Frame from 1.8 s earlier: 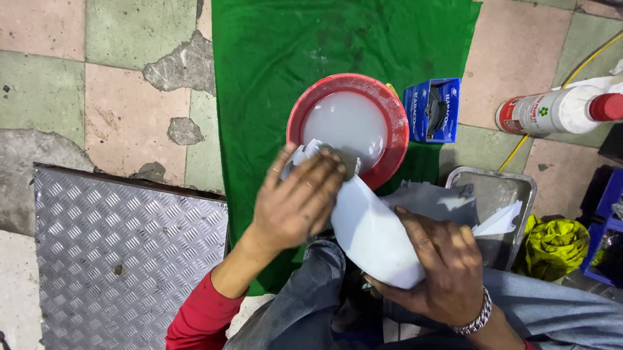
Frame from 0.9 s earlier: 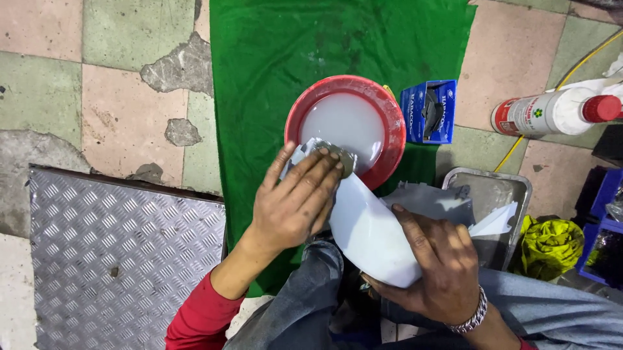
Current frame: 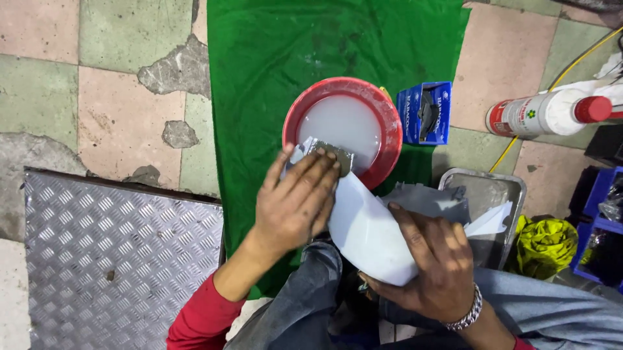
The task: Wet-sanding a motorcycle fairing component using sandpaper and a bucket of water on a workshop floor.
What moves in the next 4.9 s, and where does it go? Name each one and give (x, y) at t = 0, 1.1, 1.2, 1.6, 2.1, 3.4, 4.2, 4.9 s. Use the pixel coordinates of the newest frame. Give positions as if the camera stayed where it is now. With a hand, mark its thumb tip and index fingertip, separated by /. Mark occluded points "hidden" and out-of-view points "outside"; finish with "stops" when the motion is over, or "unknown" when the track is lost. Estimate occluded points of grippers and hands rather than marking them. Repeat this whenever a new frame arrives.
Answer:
pale blue-white fairing panel: (366, 226) (359, 187) (364, 200) (338, 195) (310, 190) (304, 151) (316, 172) (313, 174)
dark sandpaper piece: (331, 159) (302, 174) (308, 196) (316, 181) (296, 163) (355, 114) (348, 152) (330, 143)
left hand: (333, 184)/(338, 162) (298, 178)/(303, 160) (302, 193)/(307, 179) (296, 185)/(297, 170) (278, 165)/(274, 158) (300, 196)/(279, 152) (336, 236)/(310, 166) (337, 232)/(310, 166)
right hand: (365, 274)/(397, 206) (358, 238)/(407, 186) (364, 229)/(403, 185) (348, 193)/(357, 163) (312, 142)/(291, 141) (361, 118)/(356, 109) (352, 155)/(351, 155) (324, 165)/(325, 136)

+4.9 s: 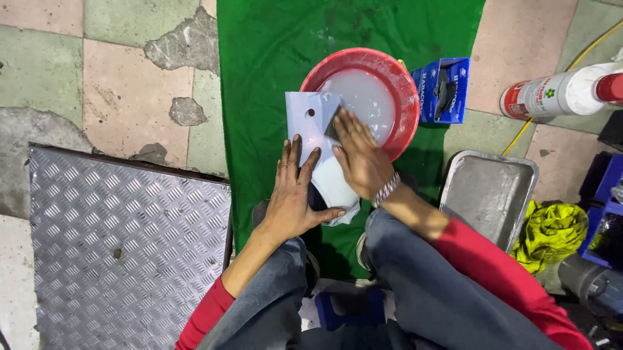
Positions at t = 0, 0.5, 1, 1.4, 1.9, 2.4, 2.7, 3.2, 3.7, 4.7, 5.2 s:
dark sandpaper piece: (340, 123) (340, 127) (342, 127) (352, 129) (357, 118) (363, 114) (367, 112) (347, 135) (343, 141) (338, 128) (340, 128)
right hand: (333, 147)/(334, 117) (321, 151)/(333, 116) (332, 150)/(335, 124) (353, 133)/(349, 117) (369, 116)/(364, 108) (364, 126)/(362, 129) (368, 115)/(367, 105) (348, 144)/(342, 125) (342, 156)/(338, 136) (338, 142)/(334, 118) (338, 146)/(333, 121)

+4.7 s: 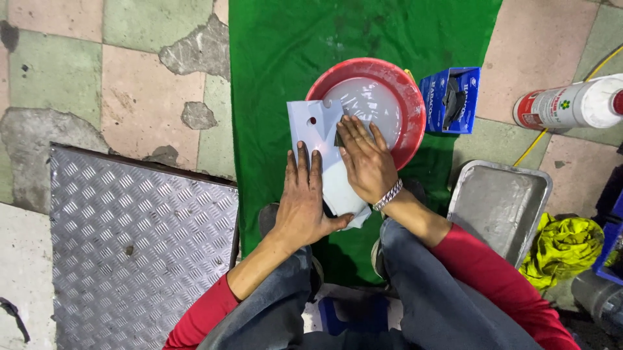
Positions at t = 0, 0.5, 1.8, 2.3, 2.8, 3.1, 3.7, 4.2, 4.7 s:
pale blue-white fairing panel: (326, 162) (326, 162) (326, 160) (327, 158) (328, 160) (329, 159) (334, 155) (342, 161) (345, 163)
dark sandpaper piece: (343, 134) (345, 135) (344, 142) (343, 133) (345, 132) (373, 139) (369, 107) (352, 114) (356, 122)
left hand: (349, 219)/(316, 150) (348, 218)/(315, 149) (349, 217)/(315, 148) (348, 216)/(315, 148) (348, 215)/(315, 147) (350, 213)/(316, 147) (354, 201)/(316, 138) (361, 203)/(325, 141) (363, 205)/(327, 143)
right hand: (343, 149)/(339, 124) (343, 152)/(339, 128) (346, 159)/(339, 134) (344, 148)/(339, 123) (344, 147)/(340, 122) (375, 152)/(371, 144) (379, 115)/(374, 102) (353, 134)/(353, 107) (351, 143)/(353, 111)

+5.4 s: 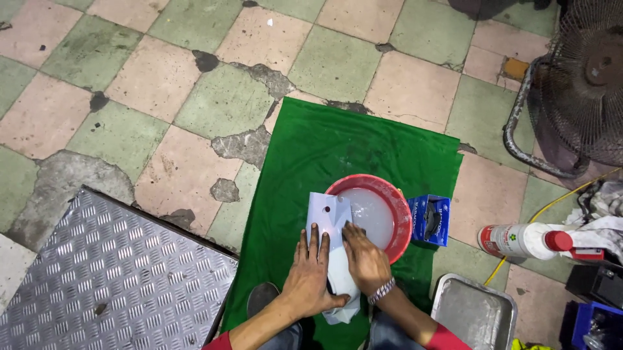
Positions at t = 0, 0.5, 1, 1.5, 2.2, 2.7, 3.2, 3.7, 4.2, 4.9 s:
left hand: (346, 298)/(324, 235) (346, 298)/(324, 235) (348, 300)/(324, 235) (349, 298)/(325, 237) (350, 299)/(326, 236) (350, 300)/(326, 238) (349, 299)/(326, 238) (346, 300)/(324, 239) (346, 303)/(325, 239) (345, 314)/(324, 243)
right hand: (347, 244)/(347, 227) (346, 241)/(347, 217) (351, 245)/(349, 224) (355, 248)/(352, 229) (375, 234)/(373, 235) (353, 248)/(350, 227) (349, 252)/(350, 229) (349, 249)/(346, 230) stops

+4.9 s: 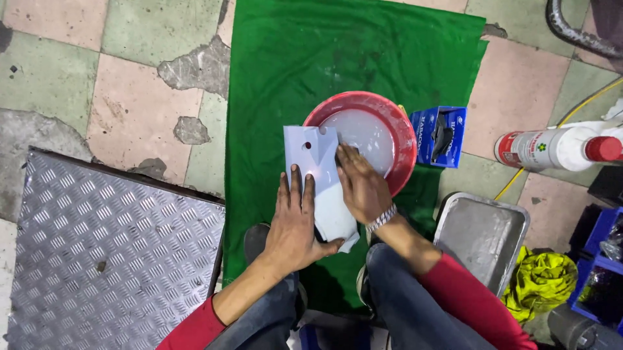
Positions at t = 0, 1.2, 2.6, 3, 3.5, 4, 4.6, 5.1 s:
dark sandpaper piece: (346, 156) (344, 164) (344, 163) (343, 166) (343, 158) (342, 165) stops
right hand: (339, 170)/(337, 149) (337, 176)/(336, 156) (338, 177)/(336, 157) (340, 180)/(337, 160) (339, 174)/(336, 154) (338, 181)/(336, 159) stops

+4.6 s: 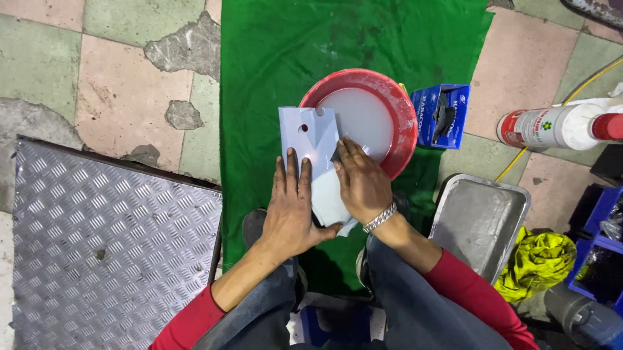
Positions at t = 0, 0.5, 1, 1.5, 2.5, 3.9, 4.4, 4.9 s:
dark sandpaper piece: (341, 153) (342, 151) (340, 139) (341, 147) (347, 159) (340, 140) (342, 127) (340, 126)
right hand: (338, 164)/(338, 143) (337, 163)/(336, 143) (335, 150)/(335, 132) (335, 159)/(337, 140) (346, 170)/(341, 158) (336, 162)/(326, 139) (310, 162)/(327, 122) (307, 160)/(325, 120)

